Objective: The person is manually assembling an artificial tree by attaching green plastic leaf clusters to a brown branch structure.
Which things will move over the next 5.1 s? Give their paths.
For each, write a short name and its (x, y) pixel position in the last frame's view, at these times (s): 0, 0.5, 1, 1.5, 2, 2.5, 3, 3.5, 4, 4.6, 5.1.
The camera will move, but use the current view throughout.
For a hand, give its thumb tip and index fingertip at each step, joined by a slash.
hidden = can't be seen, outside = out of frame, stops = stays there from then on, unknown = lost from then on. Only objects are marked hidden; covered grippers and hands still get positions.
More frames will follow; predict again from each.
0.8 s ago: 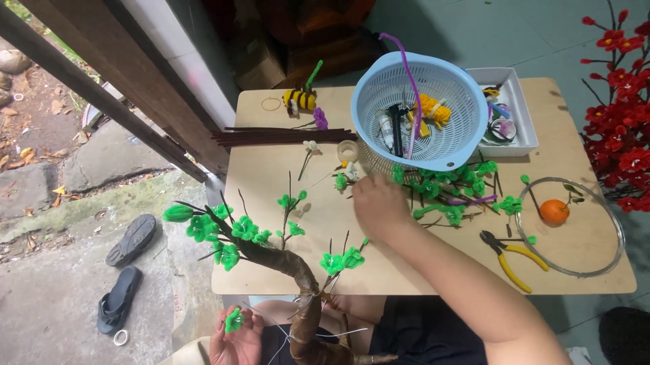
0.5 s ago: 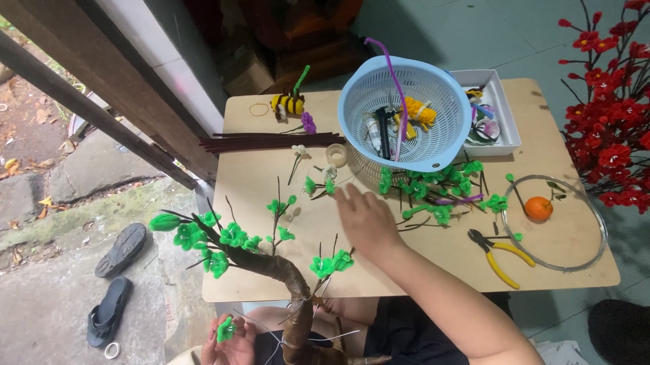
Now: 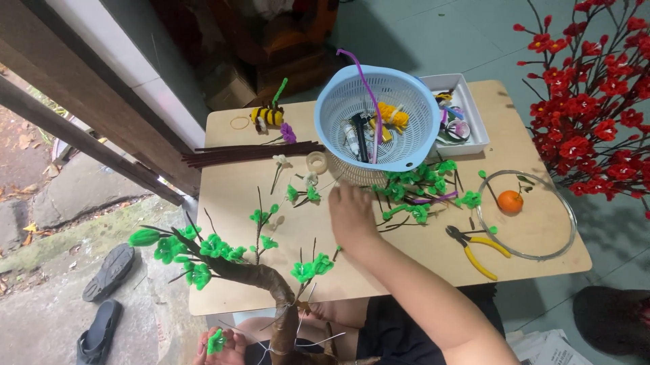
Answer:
green flower sprig with brown stem: (418, 212) (418, 212) (418, 212) (420, 218) (319, 225) (311, 226) (306, 229) stops
right hand: (347, 211)/(334, 190) (410, 204)/(394, 185) (435, 207)/(415, 189) (428, 221)/(419, 208) (327, 228)/(318, 215) (341, 219)/(329, 209) (326, 232)/(322, 224) (338, 211)/(321, 193) (335, 190)/(303, 192) (326, 241)/(316, 222) (438, 186)/(432, 173)

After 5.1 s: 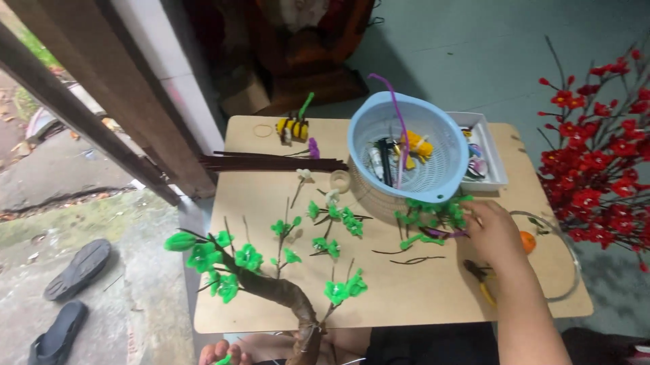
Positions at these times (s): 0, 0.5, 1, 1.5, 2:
right hand: (464, 217)/(457, 203) (423, 210)/(426, 196) (422, 203)/(425, 208) (424, 206)/(426, 209) (422, 209)/(423, 217)

